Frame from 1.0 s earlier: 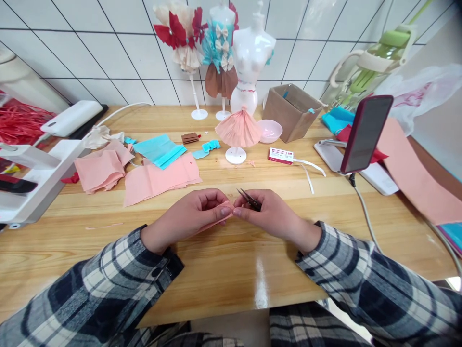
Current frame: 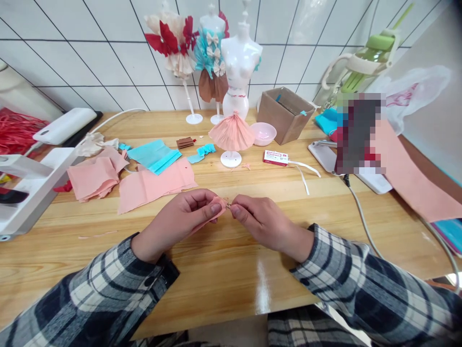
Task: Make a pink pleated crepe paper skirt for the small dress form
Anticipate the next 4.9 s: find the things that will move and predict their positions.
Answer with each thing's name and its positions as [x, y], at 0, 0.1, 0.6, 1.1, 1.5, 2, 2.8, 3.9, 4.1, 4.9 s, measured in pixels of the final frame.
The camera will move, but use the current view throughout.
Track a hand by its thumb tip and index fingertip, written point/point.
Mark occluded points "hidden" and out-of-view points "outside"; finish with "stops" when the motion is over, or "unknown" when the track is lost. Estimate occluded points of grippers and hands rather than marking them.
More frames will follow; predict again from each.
folded pink crepe paper strip: [219, 205] [218, 206] [219, 206] [219, 210] [233, 181] [219, 181] [205, 185] stops
black metal tweezers: [230, 205] [229, 205] [229, 208] [239, 196] [247, 186] [234, 195] [227, 209] stops
left hand: [223, 207]/[219, 213] [222, 206]/[218, 210] [226, 208]/[219, 210] [227, 213]/[224, 215] [230, 226]/[230, 240] [220, 188]/[229, 191] [221, 197]/[220, 198] stops
right hand: [229, 209]/[238, 220] [230, 208]/[240, 220] [229, 210]/[241, 224] [228, 215]/[244, 227] [250, 182]/[248, 205] [237, 194]/[237, 216] [227, 210]/[227, 225] [228, 205]/[233, 224] stops

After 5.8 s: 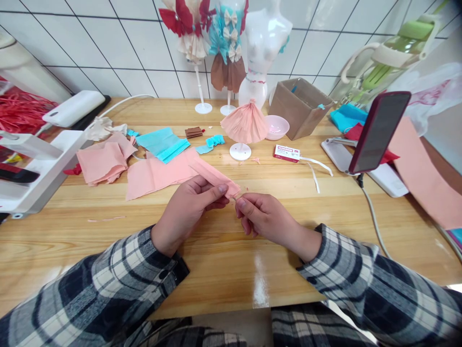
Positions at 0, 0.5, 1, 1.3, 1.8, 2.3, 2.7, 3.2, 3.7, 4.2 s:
black metal tweezers: [235, 200] hidden hidden hidden [234, 203] [235, 201] [248, 223] [247, 221] [248, 223] [249, 225]
right hand: [235, 200]/[239, 218] [234, 202]/[241, 222] [233, 203]/[241, 222] [232, 205]/[243, 224] [232, 204]/[241, 223] [234, 203]/[238, 218] [235, 198]/[235, 208] [238, 196]/[237, 214] [236, 200]/[237, 217] [237, 200]/[239, 218]

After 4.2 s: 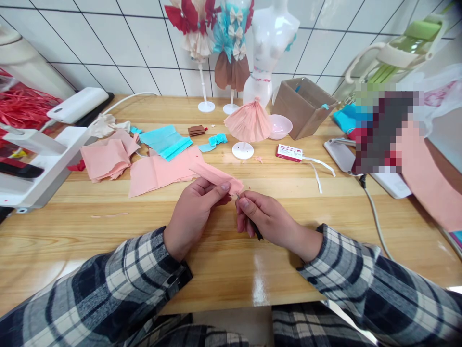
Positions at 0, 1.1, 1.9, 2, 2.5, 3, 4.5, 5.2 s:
black metal tweezers: [252, 223] [252, 222] [241, 195] [241, 197] hidden hidden hidden hidden

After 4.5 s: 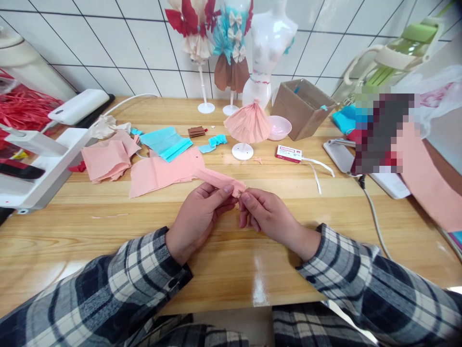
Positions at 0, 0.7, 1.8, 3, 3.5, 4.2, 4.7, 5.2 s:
left hand: [234, 187]/[236, 187] [233, 186]/[235, 187] [229, 181]/[228, 181] [234, 188]/[229, 190] [235, 190]/[231, 192] [231, 185]/[229, 186] [232, 185]/[231, 188] [233, 186]/[232, 189]
right hand: [242, 193]/[242, 212] [241, 193]/[245, 214] [239, 197]/[242, 213] [237, 199]/[244, 218] [237, 204]/[247, 221] [238, 200]/[241, 215] [239, 196]/[242, 212] [239, 196]/[240, 213]

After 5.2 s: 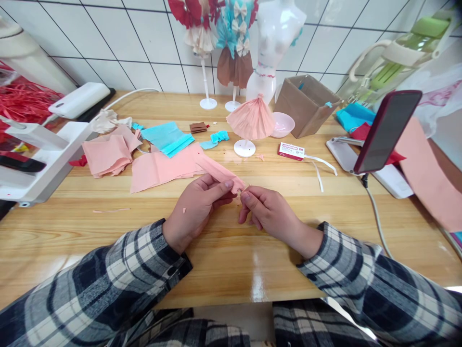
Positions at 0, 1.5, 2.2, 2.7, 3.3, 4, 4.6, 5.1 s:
right hand: [240, 193]/[242, 209] [242, 192]/[245, 211] [240, 195]/[246, 215] [238, 200]/[248, 218] [238, 201]/[244, 214] [244, 190]/[244, 206] stops

